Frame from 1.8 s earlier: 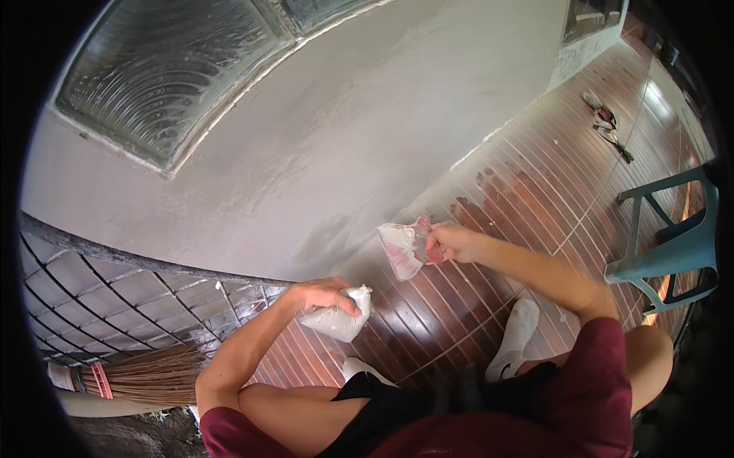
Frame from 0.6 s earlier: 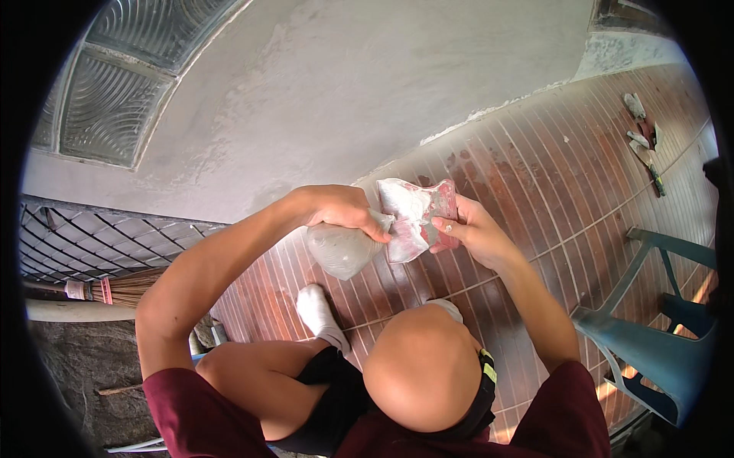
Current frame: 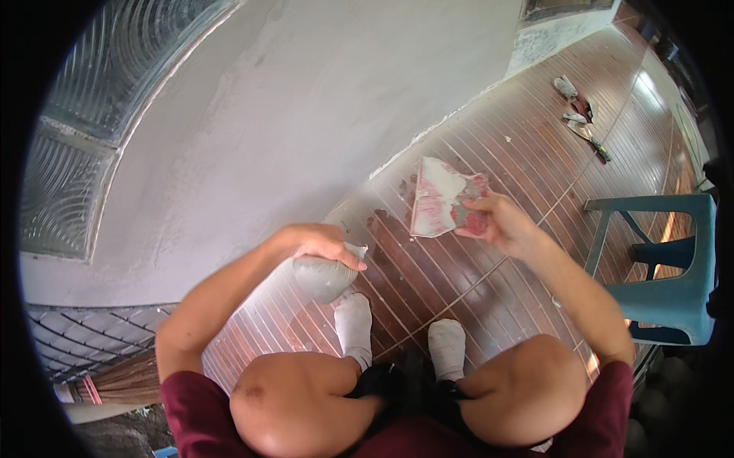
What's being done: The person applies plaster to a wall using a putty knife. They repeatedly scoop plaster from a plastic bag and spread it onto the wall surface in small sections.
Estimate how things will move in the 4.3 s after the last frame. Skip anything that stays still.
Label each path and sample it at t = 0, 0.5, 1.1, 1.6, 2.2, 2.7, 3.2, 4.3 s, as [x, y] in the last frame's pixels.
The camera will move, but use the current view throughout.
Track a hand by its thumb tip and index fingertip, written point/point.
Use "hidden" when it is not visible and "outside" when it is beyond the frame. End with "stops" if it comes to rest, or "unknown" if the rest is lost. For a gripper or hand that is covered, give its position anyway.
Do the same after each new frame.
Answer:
red putty knife: [448, 200] [410, 168] [376, 139] [389, 171] [299, 179] [341, 141] [372, 115] [328, 166]
plastic bag of plaster: [325, 275] [329, 307] [335, 317] [326, 297] [342, 278] [332, 301] [347, 276] [325, 307]
left hand: [363, 269]/[346, 267] [320, 277]/[342, 289] [322, 287]/[343, 294] [349, 317]/[359, 325] [343, 385]/[364, 374] [356, 338]/[364, 331] [360, 361]/[356, 352] [311, 283]/[334, 284]
right hand: [467, 200]/[457, 194] [413, 176]/[406, 179] [364, 150]/[364, 146] [376, 186]/[394, 168] [289, 224]/[311, 188] [316, 169]/[342, 138] [350, 142]/[377, 111] [309, 195]/[331, 159]

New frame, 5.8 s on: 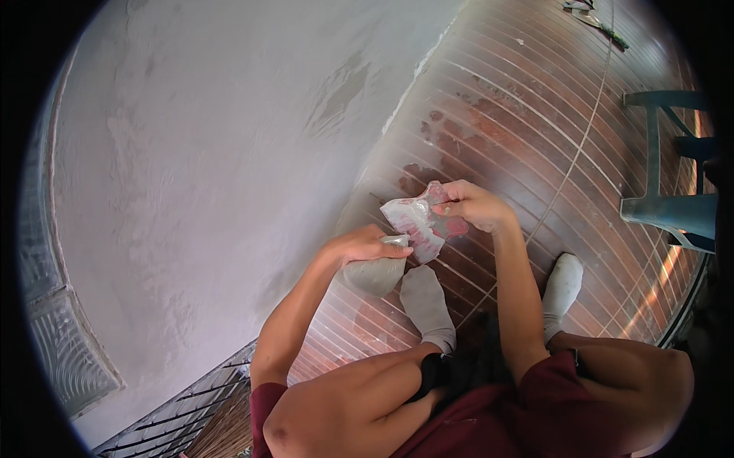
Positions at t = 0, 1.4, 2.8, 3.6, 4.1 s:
red putty knife: [422, 220] [371, 87] [353, 120] [365, 117] [327, 146]
plastic bag of plaster: [375, 270] [398, 301] [392, 299] [391, 292] [383, 292]
left hand: [412, 253]/[387, 262] [412, 274]/[414, 286] [400, 264]/[407, 269] [392, 263]/[403, 268] [382, 258]/[395, 262]
right hand: [434, 211]/[423, 208] [368, 120]/[382, 81] [365, 176]/[372, 137] [368, 173]/[374, 121] [336, 184]/[317, 144]

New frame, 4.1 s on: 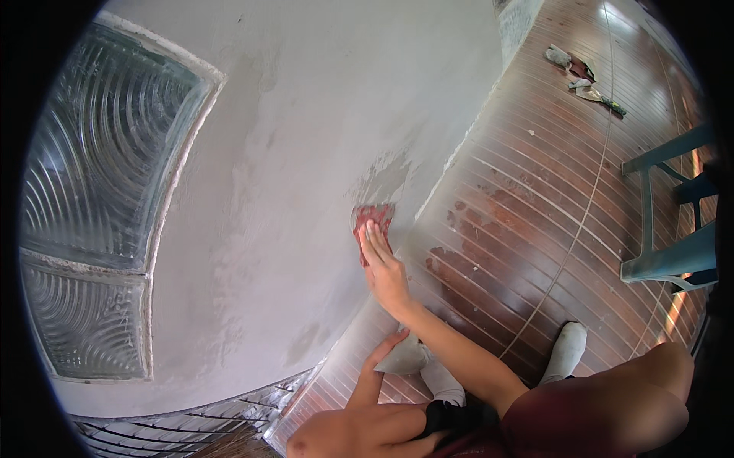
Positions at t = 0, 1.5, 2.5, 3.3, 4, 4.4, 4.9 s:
red putty knife: [372, 226] [444, 282] [327, 186] [338, 182] [469, 213] [452, 261] [452, 270]
plastic bag of plaster: [403, 356] [398, 323] [408, 350] [404, 354] [392, 331] [395, 320] [399, 320]
left hand: [405, 327]/[416, 331] [431, 312]/[400, 315] [431, 335]/[418, 342] [428, 337]/[417, 346] [415, 303]/[411, 314] [436, 299]/[415, 310] [440, 301]/[409, 311]
right hand: [375, 258]/[365, 223] [455, 266]/[453, 269] [348, 207]/[321, 191] [351, 205]/[335, 185] [483, 211]/[476, 205] [464, 246]/[465, 247] [461, 256]/[461, 257]

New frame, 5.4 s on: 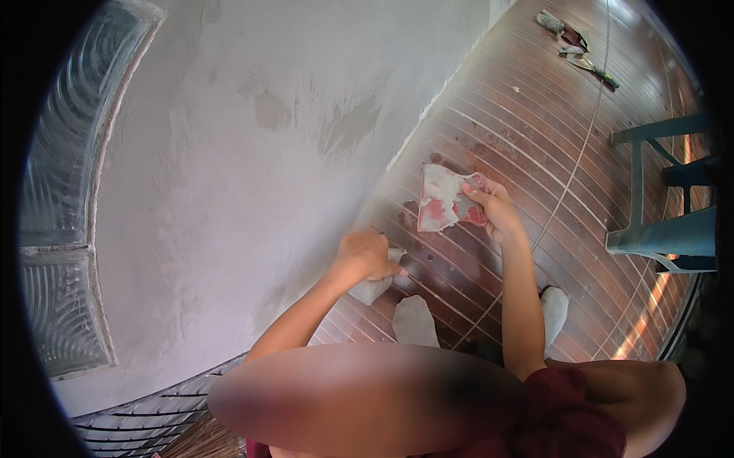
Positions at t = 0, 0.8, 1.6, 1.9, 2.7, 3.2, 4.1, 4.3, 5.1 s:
red putty knife: [450, 198] [438, 85] [449, 87] [426, 82] [448, 105] [426, 129] [428, 126] [427, 126] [512, 113]
plastic bag of plaster: [374, 282] [361, 320] [355, 336] [345, 343] [354, 338] stops
left hand: [406, 276]/[370, 265] [359, 289]/[359, 293] [348, 304]/[351, 311] [340, 310]/[345, 317] [345, 307]/[354, 315] stops
right hand: [462, 184]/[457, 183] [439, 102]/[442, 89] [441, 104]/[451, 84] [411, 99]/[421, 84] [457, 124]/[467, 103] [444, 136]/[456, 118] [447, 133]/[454, 114] [446, 133]/[453, 114] [523, 128]/[532, 112]

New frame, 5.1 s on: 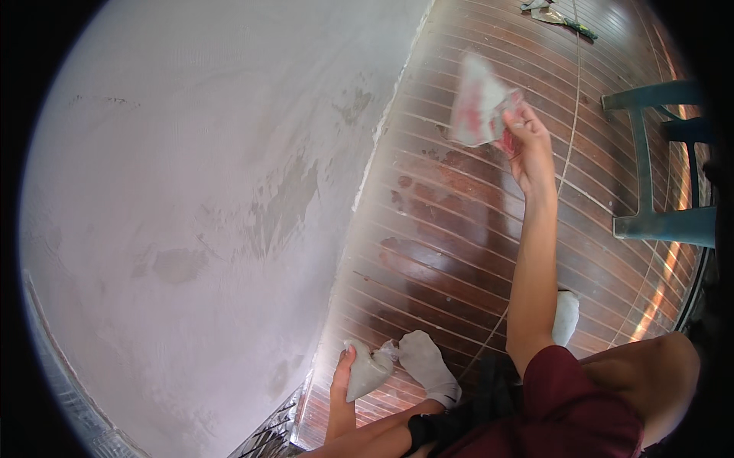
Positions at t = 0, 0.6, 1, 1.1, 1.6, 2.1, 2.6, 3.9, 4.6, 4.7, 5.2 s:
red putty knife: [484, 106] [507, 160] [529, 146] [541, 136] [412, 241] [398, 266] [393, 271] [382, 101] [354, 145] [393, 119] [328, 140]
plastic bag of plaster: [367, 370] [367, 366] [365, 364] [365, 363] [361, 348] [356, 330] [362, 328] [374, 364] [364, 354] [368, 356] [352, 369]
left hand: [350, 345]/[361, 346] [347, 340]/[355, 338] [348, 339]/[355, 339] [349, 339]/[357, 339] [377, 314]/[369, 327] [381, 297]/[362, 313] [390, 298]/[364, 314] [394, 343]/[383, 353] [381, 330]/[376, 341] [384, 333]/[379, 343] [359, 342]/[363, 347]
right hand: [501, 124]/[507, 98] [525, 156]/[534, 135] [545, 144]/[563, 121] [558, 139]/[579, 120] [429, 241]/[418, 222] [420, 270]/[415, 252] [412, 275]/[410, 259] [383, 127]/[388, 100] [370, 182]/[370, 146] [393, 151]/[398, 116] [331, 177]/[333, 129]

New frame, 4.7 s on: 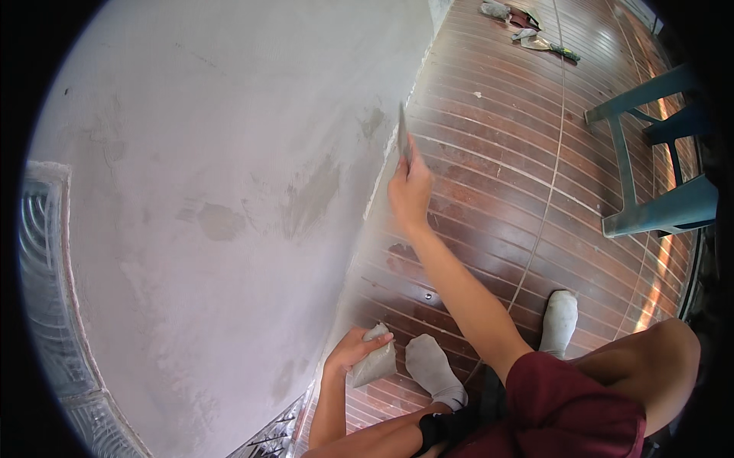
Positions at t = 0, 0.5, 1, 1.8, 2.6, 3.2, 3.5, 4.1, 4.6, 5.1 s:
red putty knife: [403, 135] [348, 148] [382, 115] [534, 118] [445, 135] [466, 127] [467, 136] [465, 146] [462, 141] [464, 151]
plastic bag of plaster: [374, 360] [358, 374] [361, 382] [409, 267] [407, 214] [444, 181] [445, 199] [450, 209] [436, 203] [402, 202]
left hand: [391, 336]/[385, 348] [366, 347]/[368, 354] [355, 353]/[363, 358] [414, 226]/[419, 243] [444, 169]/[416, 199] [471, 137]/[444, 173] [468, 155]/[446, 187] [478, 169]/[455, 196] [472, 175]/[432, 200] [441, 197]/[433, 190]
right hand: [402, 163]/[407, 133] [348, 182]/[353, 139] [383, 144]/[386, 114] [545, 126]/[529, 126] [464, 121]/[444, 120] [483, 118]/[467, 118] [484, 128]/[469, 128] [479, 140]/[460, 139] [476, 135]/[459, 134] [475, 139]/[456, 142]

